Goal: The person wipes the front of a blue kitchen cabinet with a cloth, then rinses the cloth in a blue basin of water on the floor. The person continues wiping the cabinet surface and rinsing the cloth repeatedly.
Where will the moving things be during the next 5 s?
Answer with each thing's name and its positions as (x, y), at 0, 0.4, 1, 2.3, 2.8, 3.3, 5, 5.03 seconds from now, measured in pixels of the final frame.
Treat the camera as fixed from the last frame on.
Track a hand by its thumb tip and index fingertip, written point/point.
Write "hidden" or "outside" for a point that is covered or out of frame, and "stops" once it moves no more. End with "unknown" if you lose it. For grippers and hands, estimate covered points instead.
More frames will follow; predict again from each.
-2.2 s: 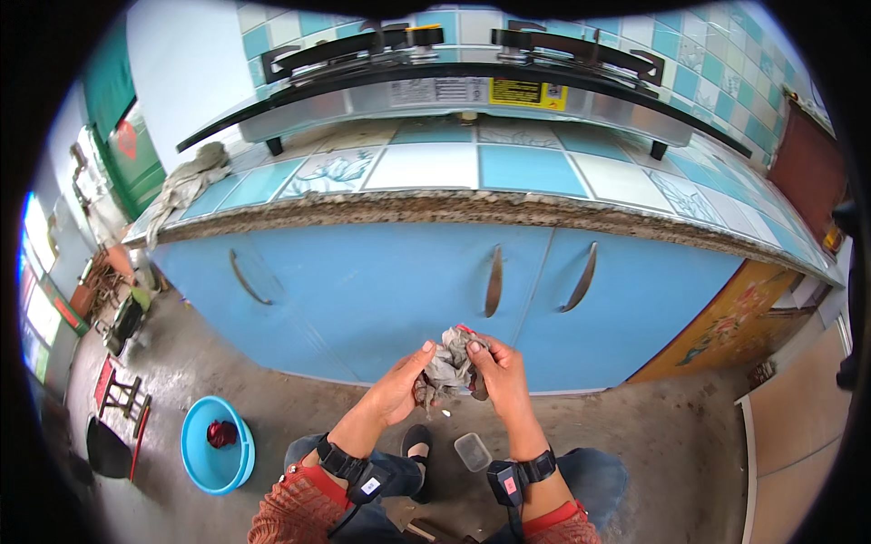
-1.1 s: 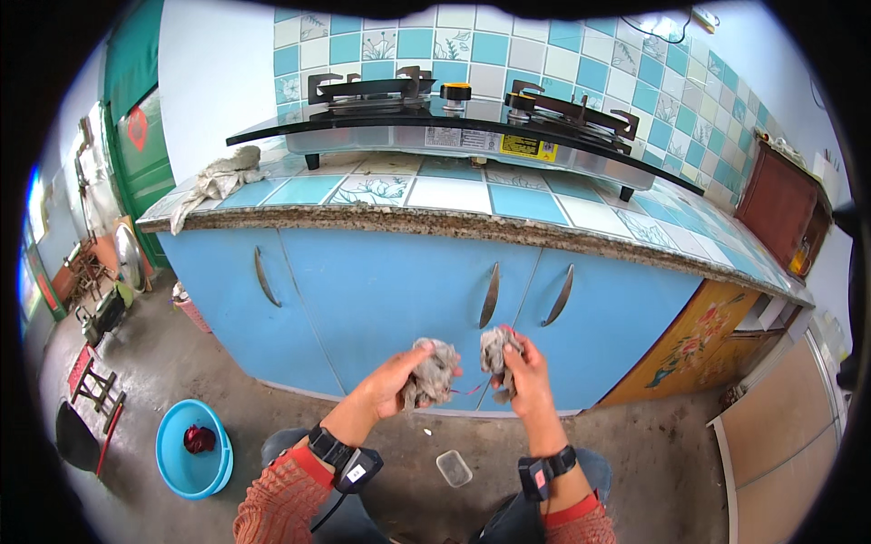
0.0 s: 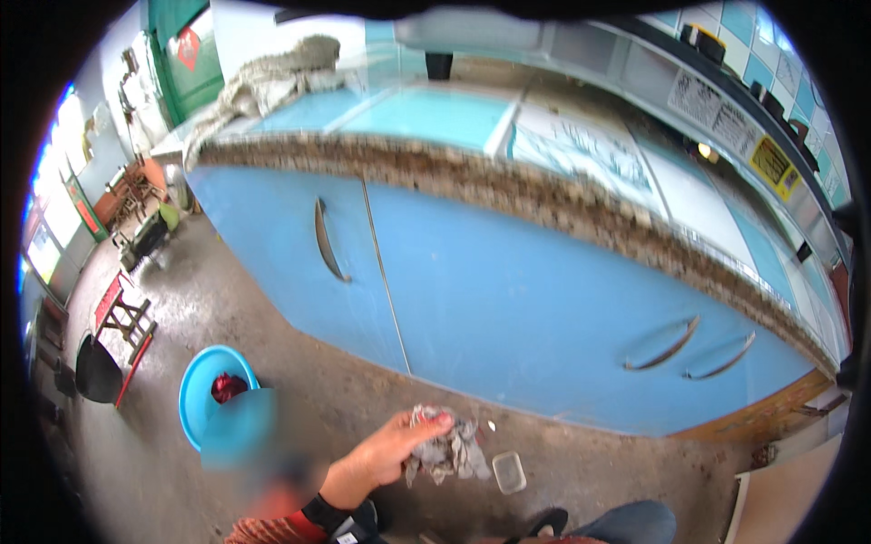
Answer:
gray rag with red threads: (438, 443) (450, 418) (430, 446) (505, 380) (510, 423) (511, 416) (635, 305) (633, 306)
crumpled gray rag: (464, 450) (455, 456) (443, 463) (531, 398) (543, 403) (546, 402) (664, 458) (664, 458)
left hand: (444, 416)/(454, 425) (458, 413)/(464, 423) (457, 433)/(460, 426) (494, 349)/(515, 371) (527, 406)/(537, 387) (527, 403)/(534, 393) (608, 314)/(653, 310) (603, 319)/(647, 314)
right hand: (444, 524)/(435, 522) (436, 424)/(430, 424) (422, 477)/(413, 467) (526, 415)/(538, 386) (548, 426)/(560, 402) (532, 430)/(544, 399) (651, 468)/(676, 463) (651, 469)/(677, 464)

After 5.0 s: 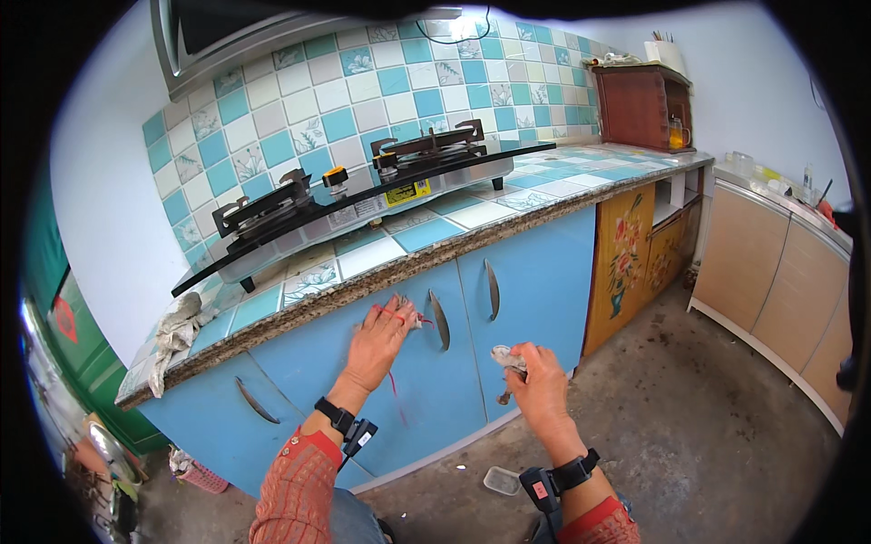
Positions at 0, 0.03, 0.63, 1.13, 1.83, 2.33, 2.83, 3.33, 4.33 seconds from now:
gray rag with red threads: (406, 317) (406, 318) (420, 318) (421, 317) (459, 276) (451, 339) (439, 371) (424, 352) (440, 415)
crumpled gray rag: (508, 360) (507, 360) (501, 364) (500, 364) (511, 358) (517, 357) (519, 358) (512, 361) (472, 346)
left hand: (399, 333)/(415, 310) (400, 337)/(416, 315) (427, 334)/(434, 326) (427, 331)/(433, 328) (457, 299)/(460, 293) (461, 354)/(463, 352) (433, 379)/(443, 373) (426, 367)/(434, 360) (445, 388)/(448, 384)
right hand: (511, 372)/(516, 354) (512, 372)/(517, 354) (507, 375)/(512, 357) (507, 376)/(512, 359) (517, 369)/(523, 352) (521, 371)/(528, 352) (521, 372)/(529, 353) (517, 374)/(523, 356) (471, 357)/(480, 337)

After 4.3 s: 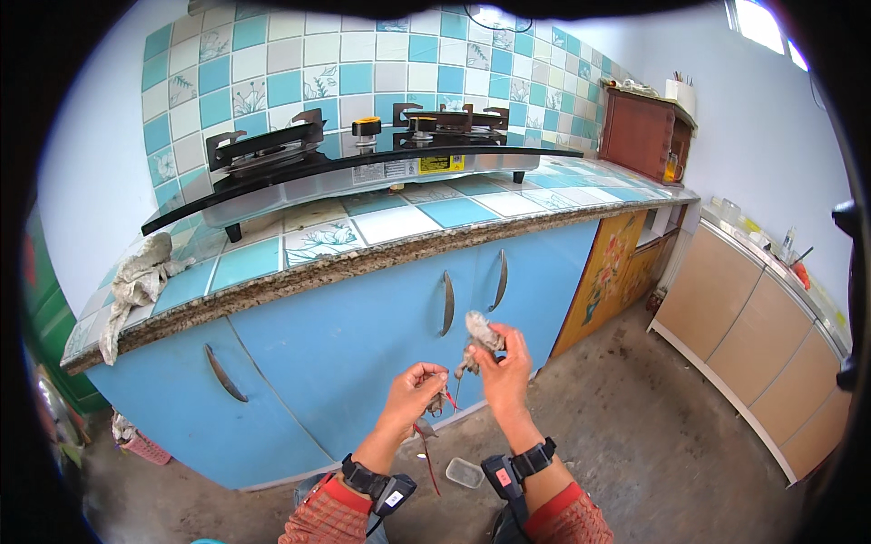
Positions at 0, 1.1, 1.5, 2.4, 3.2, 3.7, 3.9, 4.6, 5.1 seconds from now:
gray rag with red threads: (433, 405) (389, 379) (390, 380) (388, 383) stops
crumpled gray rag: (479, 336) (467, 280) (450, 275) (468, 265) (441, 272) (451, 271) (389, 294) (429, 321) (430, 313)
left hand: (441, 377)/(442, 373) (386, 353)/(382, 340) (387, 354)/(381, 339) (387, 355)/(386, 346) (381, 356)/(372, 339) (383, 359)/(376, 342) (385, 359)/(378, 343) stops
right hand: (475, 347)/(489, 328) (466, 281)/(473, 275) (455, 263)/(465, 262) (479, 249)/(484, 253) (448, 254)/(455, 258) (458, 255)/(465, 262) (407, 276)/(416, 277) (429, 313)/(442, 309) (436, 309)/(445, 302)

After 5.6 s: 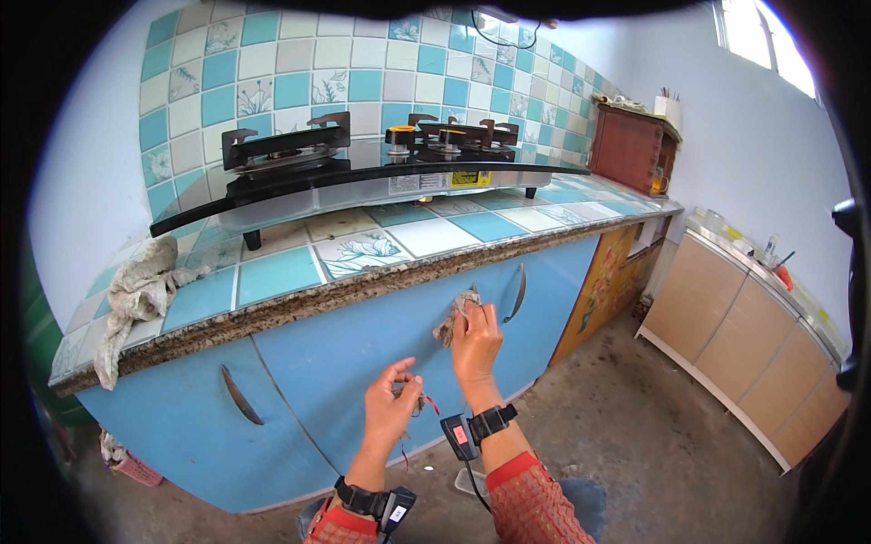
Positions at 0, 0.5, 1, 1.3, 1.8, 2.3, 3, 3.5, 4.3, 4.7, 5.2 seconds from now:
gray rag with red threads: (416, 404) (417, 405) (415, 403) (418, 403) (418, 405) (412, 404) (414, 404) (412, 404) (412, 403) (410, 403) (399, 396)
crumpled gray rag: (456, 317) (457, 322) (454, 316) (455, 322) (451, 346) (450, 338) (451, 350) (453, 330) (455, 316) (446, 297) (434, 317)
left hand: (418, 379)/(412, 361) (418, 381)/(414, 366) (417, 380)/(414, 365) (420, 381)/(417, 366) (417, 382)/(415, 367) (413, 381)/(411, 368) (415, 380)/(414, 368) (412, 380)/(411, 370) (411, 379)/(413, 370) (410, 376)/(410, 366) (396, 368)/(398, 360)
right hand: (462, 319)/(467, 308) (461, 326)/(465, 314) (464, 315)/(468, 304) (463, 317)/(467, 306) (459, 343)/(459, 337) (460, 332)/(463, 321) (461, 344)/(463, 333) (462, 326)/(464, 314) (461, 320)/(464, 305) (457, 295)/(465, 281) (438, 323)/(446, 311)

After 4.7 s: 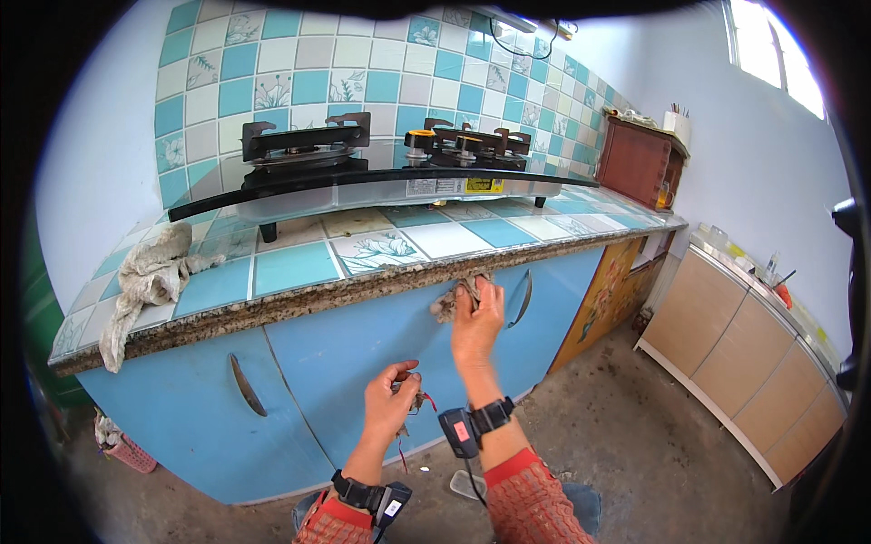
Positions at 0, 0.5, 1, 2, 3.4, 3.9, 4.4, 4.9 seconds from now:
crumpled gray rag: (455, 299) (442, 318) (477, 325) (475, 337) (483, 319) (485, 312) (481, 308) (504, 294)
left hand: (415, 375)/(415, 365) (402, 366)/(404, 359) (405, 368)/(409, 362) (423, 375)/(426, 371) (428, 380)/(430, 375) stops
right hand: (465, 298)/(474, 285) (445, 325)/(453, 313) (477, 335)/(480, 317) (482, 334)/(479, 322) (494, 316)/(487, 302) (494, 313)/(492, 299) (490, 312)/(488, 299) (506, 299)/(505, 287)

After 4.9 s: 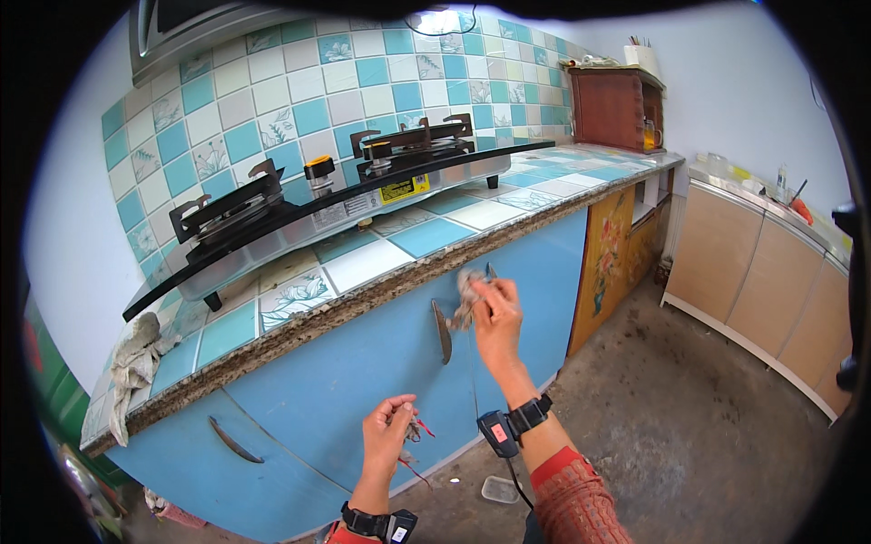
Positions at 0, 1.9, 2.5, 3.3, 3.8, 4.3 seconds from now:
gray rag with red threads: (411, 431) (412, 433) (404, 439) (390, 440) stops
crumpled gray rag: (468, 296) (444, 290) (410, 351) (379, 397) (406, 392) (392, 388)
left hand: (408, 406)/(413, 400) (408, 409)/(413, 403) (401, 406)/(398, 387) (390, 402)/(381, 382) (400, 407)/(396, 392) (386, 401)/(385, 391)
right hand: (473, 302)/(467, 289) (451, 292)/(446, 280) (427, 352)/(416, 339) (399, 400)/(399, 380) (428, 361)/(431, 364) (409, 391)/(412, 375)

